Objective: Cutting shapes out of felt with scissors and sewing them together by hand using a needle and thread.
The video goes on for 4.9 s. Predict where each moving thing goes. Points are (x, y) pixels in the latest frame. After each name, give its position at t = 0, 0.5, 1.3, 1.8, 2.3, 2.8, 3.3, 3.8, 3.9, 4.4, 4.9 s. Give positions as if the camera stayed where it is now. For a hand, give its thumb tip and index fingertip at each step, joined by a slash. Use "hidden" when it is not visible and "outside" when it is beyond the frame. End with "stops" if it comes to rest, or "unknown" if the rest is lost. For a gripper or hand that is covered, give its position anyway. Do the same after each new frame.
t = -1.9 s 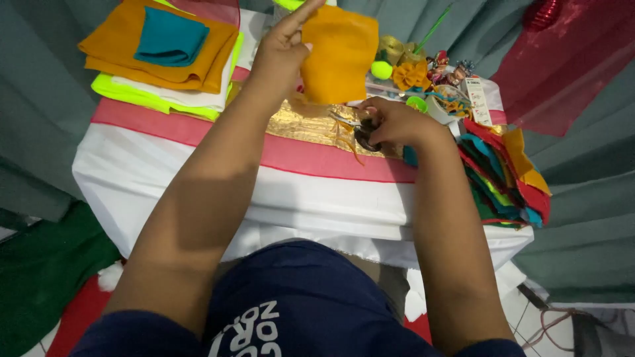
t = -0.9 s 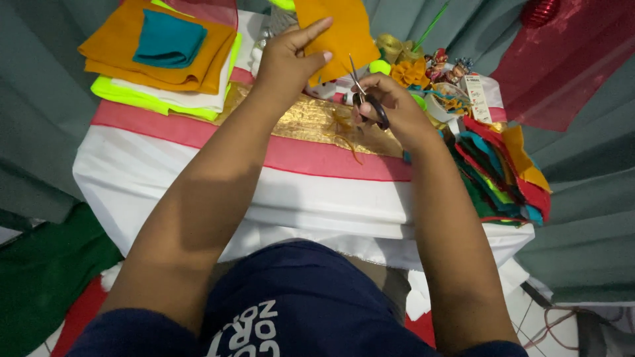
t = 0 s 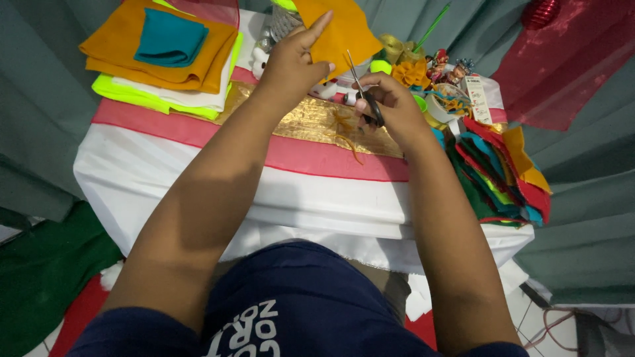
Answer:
orange felt piece: (342, 36) (342, 37) (353, 55) (352, 57) (346, 55) (327, 45) (326, 57) (339, 67) (340, 67) (335, 58) (335, 57)
left hand: (331, 66)/(328, 12) (330, 67)/(328, 12) (340, 82)/(345, 29) (335, 68)/(340, 30) (338, 75)/(336, 23) (314, 48)/(319, 17) (323, 63)/(326, 28) (340, 75)/(343, 33) (336, 73)/(338, 31) (328, 60)/(327, 25) (327, 64)/(327, 24)

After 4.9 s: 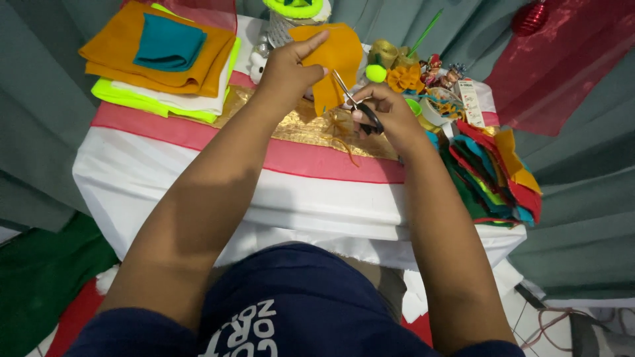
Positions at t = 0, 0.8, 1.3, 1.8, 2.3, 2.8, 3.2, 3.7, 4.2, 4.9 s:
black-handled scissors: (358, 106) (355, 101) (350, 101) (353, 100) (354, 98) (354, 96) (360, 93) (370, 90) (373, 89) (363, 115)
orange felt piece: (332, 61) (342, 75) (337, 70) (336, 79) (337, 85) (338, 89) (334, 90) (340, 108) (321, 72) (329, 83)
left hand: (325, 68)/(325, 29) (333, 88)/(338, 39) (321, 62)/(324, 24) (332, 76)/(335, 34) (336, 86)/(340, 34) (338, 93)/(343, 30) (333, 77)/(335, 22) (344, 100)/(358, 62) (324, 58)/(333, 44) (314, 93)/(344, 50)
right hand: (351, 113)/(354, 104) (346, 105)/(353, 97) (341, 110)/(348, 98) (343, 106)/(347, 94) (344, 101)/(348, 89) (343, 98)/(350, 90) (349, 95)/(358, 83) (349, 99)/(368, 78) (358, 101)/(370, 81) (356, 129)/(350, 104)

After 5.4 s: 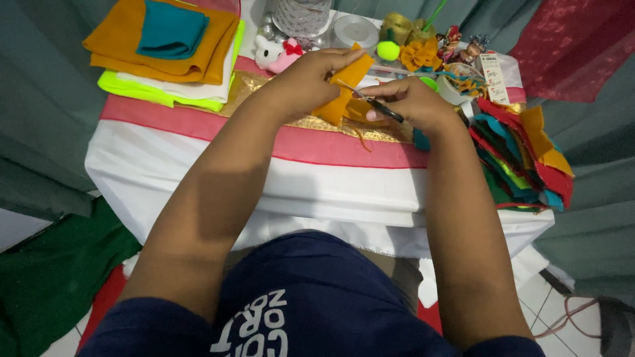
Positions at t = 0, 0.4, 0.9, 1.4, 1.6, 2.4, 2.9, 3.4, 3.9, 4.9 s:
black-handled scissors: (372, 102) (371, 102) (369, 105) (365, 107) (368, 105) (394, 63) (391, 94) (378, 100) (374, 100) (370, 103)
orange felt piece: (344, 85) (344, 87) (343, 90) (342, 93) (328, 89) (357, 85) (341, 49) (352, 65) (351, 67) (360, 77)
left hand: (326, 90)/(363, 49) (327, 93)/(364, 50) (324, 96)/(361, 54) (328, 97)/(365, 61) (318, 83)/(350, 40) (356, 93)/(375, 44) (335, 69)/(352, 34) (340, 85)/(363, 54) (341, 86)/(363, 57) (350, 98)/(373, 72)
right hand: (366, 116)/(358, 93) (366, 118)/(357, 94) (367, 120)/(355, 96) (364, 121)/(349, 99) (376, 111)/(358, 98) (373, 75)/(392, 52) (376, 107)/(373, 81) (368, 115)/(362, 88) (368, 117)/(360, 91) (365, 120)/(360, 99)

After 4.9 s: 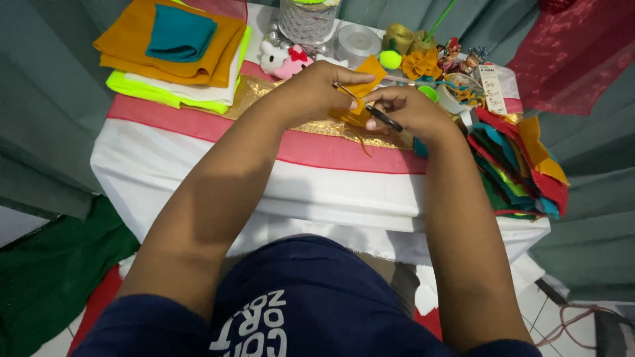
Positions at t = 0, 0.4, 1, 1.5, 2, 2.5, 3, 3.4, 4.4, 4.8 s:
black-handled scissors: (371, 109) (371, 114) (373, 82) (368, 80) (374, 86) (366, 107) stops
orange felt piece: (363, 83) (360, 73) (341, 47) (334, 45) (345, 54) (352, 51) (353, 53) stops
left hand: (352, 103)/(376, 79) (355, 100)/(370, 72) (338, 61)/(351, 34) (335, 57)/(345, 35) (345, 56)/(353, 40) (353, 62)/(356, 33) (353, 56)/(356, 34) (353, 57)/(358, 35) (357, 70)/(361, 35) (358, 72)/(361, 32)
right hand: (366, 125)/(362, 105) (364, 130)/(362, 111) (360, 94)/(365, 68) (360, 93)/(369, 54) (353, 91)/(373, 74) (346, 108)/(362, 104) stops

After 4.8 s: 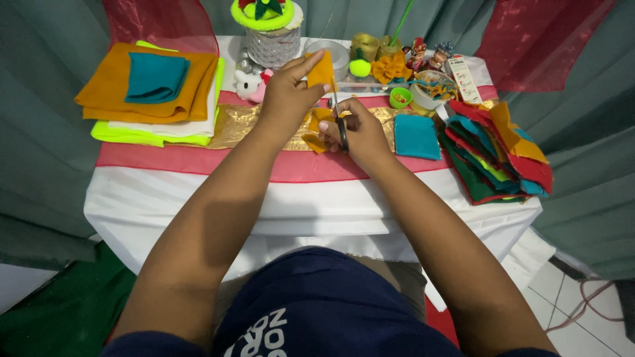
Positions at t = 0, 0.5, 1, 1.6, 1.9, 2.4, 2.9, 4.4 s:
black-handled scissors: (339, 121) (341, 119) (340, 119) (343, 118) (345, 117) (346, 115) (347, 114) (351, 112)
orange felt piece: (321, 72) (322, 72) (322, 73) (326, 76) (329, 79) (330, 80) (324, 77) (337, 91)
left hand: (326, 88)/(323, 51) (328, 89)/(325, 53) (326, 89)/(323, 51) (332, 92)/(326, 56) (334, 96)/(331, 59) (334, 97)/(331, 59) (325, 80)/(323, 55) (340, 99)/(341, 68)
right hand: (321, 125)/(335, 119) (322, 123)/(336, 117) (321, 124)/(337, 118) (322, 120)/(340, 118) (324, 118)/(342, 116) (325, 117)/(342, 114) (326, 114)/(344, 114) (332, 112)/(344, 108)

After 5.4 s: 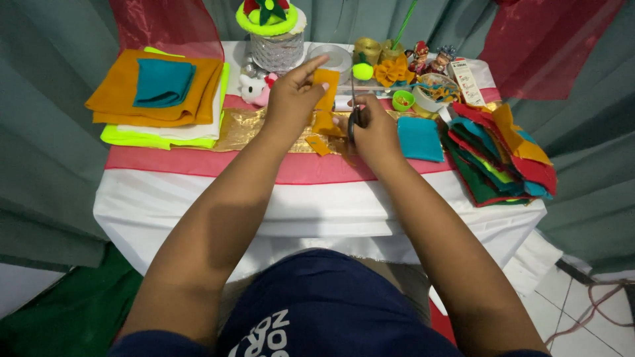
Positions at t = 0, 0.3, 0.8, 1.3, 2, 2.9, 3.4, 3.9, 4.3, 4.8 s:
black-handled scissors: (354, 113) (376, 90) (360, 87) (366, 93) (367, 90) (342, 127) stops
orange felt piece: (326, 89) (332, 101) (337, 119) (338, 108) (339, 85) (325, 76) stops
left hand: (325, 87)/(326, 55) (334, 98)/(326, 52) (343, 121)/(339, 72) (335, 113)/(338, 74) (330, 88)/(337, 68) (329, 83)/(325, 59) (332, 88)/(328, 64) stops
right hand: (334, 119)/(349, 108) (361, 96)/(371, 83) (344, 99)/(347, 81) (350, 100)/(355, 84) (350, 98)/(359, 85) (323, 126)/(335, 126) (322, 128)/(332, 125) (322, 130)/(331, 126) (321, 131)/(331, 126) (326, 131)/(334, 126)

